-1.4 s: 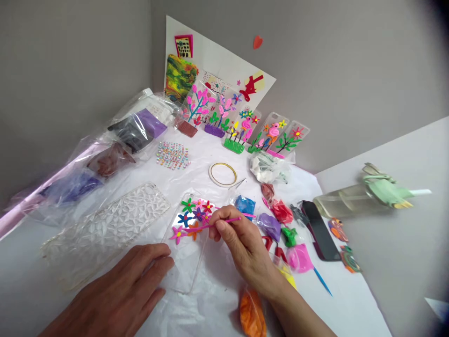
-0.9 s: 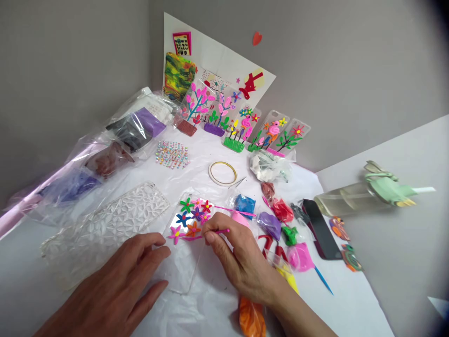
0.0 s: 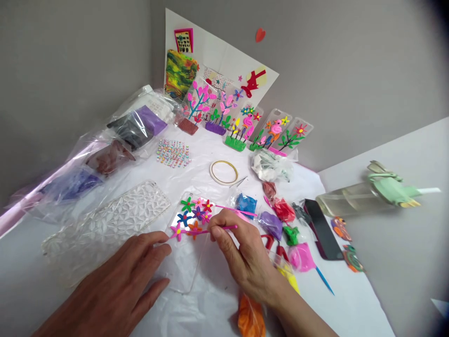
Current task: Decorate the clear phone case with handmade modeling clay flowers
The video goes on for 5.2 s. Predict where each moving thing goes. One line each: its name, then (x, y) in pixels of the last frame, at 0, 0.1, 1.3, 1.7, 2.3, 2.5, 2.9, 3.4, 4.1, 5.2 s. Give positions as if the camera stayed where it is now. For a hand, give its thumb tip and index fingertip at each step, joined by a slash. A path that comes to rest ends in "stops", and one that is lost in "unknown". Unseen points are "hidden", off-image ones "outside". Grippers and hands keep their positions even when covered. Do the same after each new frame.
pink sculpting tool: (209, 230) (209, 232) (207, 227) (204, 229) (205, 229) (204, 229) (204, 229) (203, 231) (204, 234) (180, 257)
right hand: (215, 228)/(209, 238) (212, 231)/(207, 240) (209, 225)/(201, 230) (207, 229)/(198, 234) (208, 229)/(200, 234) (207, 229)/(198, 234) (206, 230)/(198, 233) (203, 232)/(197, 238) (200, 235)/(197, 236) (177, 254)/(171, 264)

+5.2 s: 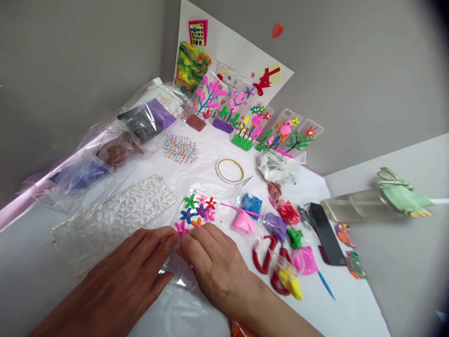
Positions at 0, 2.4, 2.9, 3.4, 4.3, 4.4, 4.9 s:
pink sculpting tool: (187, 253) (207, 227) (206, 228) (211, 261) (194, 266) (194, 266) (204, 262)
left hand: (158, 265)/(176, 239) (146, 266)/(168, 251) unknown
right hand: (185, 250)/(177, 259) (203, 226)/(200, 230) (202, 227)/(198, 234) (208, 262)/(202, 266) (198, 270)/(188, 285) (197, 270)/(188, 285) (208, 264)/(196, 276)

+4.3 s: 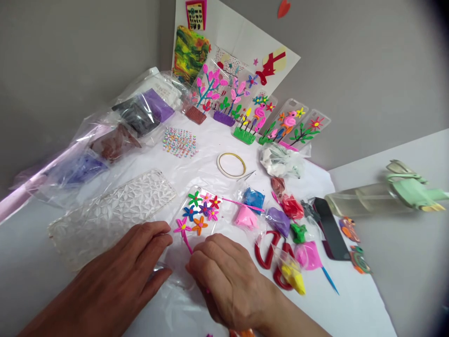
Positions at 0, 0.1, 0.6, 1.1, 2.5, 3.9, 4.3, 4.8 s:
pink sculpting tool: (194, 261) (194, 261) (204, 257) (274, 283) (262, 319) (244, 295) stops
small magenta clay piece: (210, 335) (210, 335) (210, 335) (210, 335) outside (228, 330) (218, 314) (215, 307)
bag of light pink clay: (246, 217) (246, 217) (246, 217) (246, 217) (246, 217) (246, 217) (246, 217) (246, 233)
left hand: (152, 262)/(170, 245) (152, 263)/(170, 246) (155, 261)/(171, 245) (164, 256)/(164, 240) (244, 335)/(236, 302) outside/(216, 335) (234, 324)/(201, 321) (233, 333)/(215, 293)
right hand: (199, 266)/(188, 280) (198, 266)/(189, 280) (208, 260)/(196, 272) (273, 287)/(260, 291) outside/(238, 336) (250, 311)/(258, 287) (255, 271)/(251, 257) (250, 250)/(249, 216)

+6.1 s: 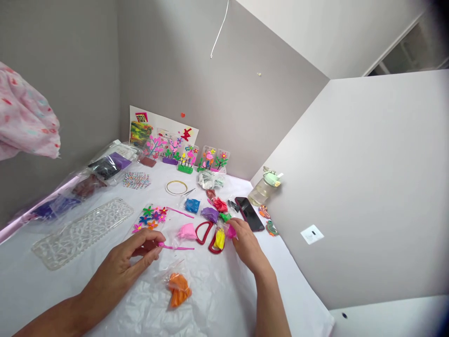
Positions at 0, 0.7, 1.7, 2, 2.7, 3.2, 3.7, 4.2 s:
small magenta clay piece: (161, 244) (162, 261) hidden hidden hidden hidden hidden hidden
bag of magenta clay: (232, 231) (188, 254) (180, 255) (179, 258) (177, 259) (174, 270) (230, 264) (241, 262)
bag of orange clay: (178, 289) (178, 289) (178, 289) (178, 289) (178, 289) (178, 289) (178, 289) (190, 296)
left hand: (163, 248)/(163, 243) (161, 264)/(170, 253) (165, 264)/(177, 251) (162, 262)/(168, 260) (160, 254)/(168, 256) (165, 259)/(168, 255) (171, 284)/(173, 282) (173, 283)/(179, 287)
right hand: (238, 237)/(226, 225) (179, 261)/(176, 256) (171, 261)/(168, 257) (169, 265)/(168, 261) (166, 269)/(165, 260) (162, 274)/(160, 269) (226, 238)/(220, 246) (189, 319)/(181, 290)

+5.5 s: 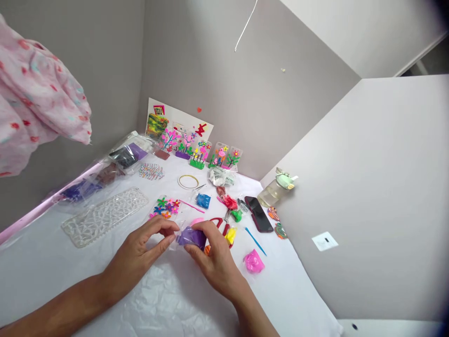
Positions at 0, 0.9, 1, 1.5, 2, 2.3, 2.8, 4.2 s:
textured clear phone case: (105, 216) (105, 216) (105, 216) (105, 216) (105, 216) (105, 216) (105, 216) (113, 210)
bag of purple clay: (192, 238) (187, 250) (186, 251) (190, 239) (191, 242) (185, 248) (185, 245) (221, 207)
small purple clay piece: hidden hidden hidden (172, 234) (167, 237) (166, 245) (167, 250) hidden
left hand: (175, 235)/(177, 232) (173, 250)/(181, 244) (169, 250)/(176, 250) (169, 235)/(173, 236) (173, 240)/(180, 240) (165, 248)/(169, 251) (172, 254)/(169, 257) (135, 206)/(126, 195)
right hand: (188, 245)/(189, 232) (186, 251)/(181, 258) (184, 252)/(180, 258) (186, 242)/(188, 240) (190, 244)/(186, 241) (183, 250)/(177, 250) (183, 247)/(171, 239) (194, 239)/(186, 240)

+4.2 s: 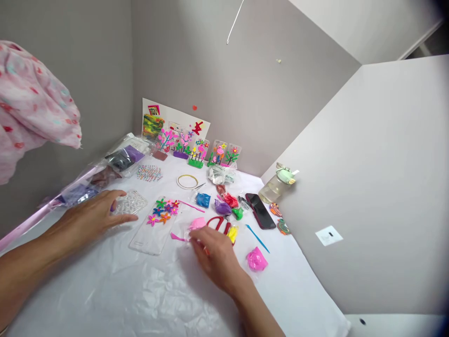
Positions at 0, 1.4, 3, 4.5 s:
pink sculpting tool: (186, 241) (198, 216) stops
textured clear phone case: (112, 213) (156, 252) (153, 250) (153, 250)
left hand: (135, 209)/(126, 198) (152, 269)/(160, 248) (164, 208)/(207, 220) (169, 232)/(169, 235)
right hand: (194, 240)/(187, 241) (201, 231)/(197, 234) (141, 274)/(157, 223) (166, 259)/(174, 258)

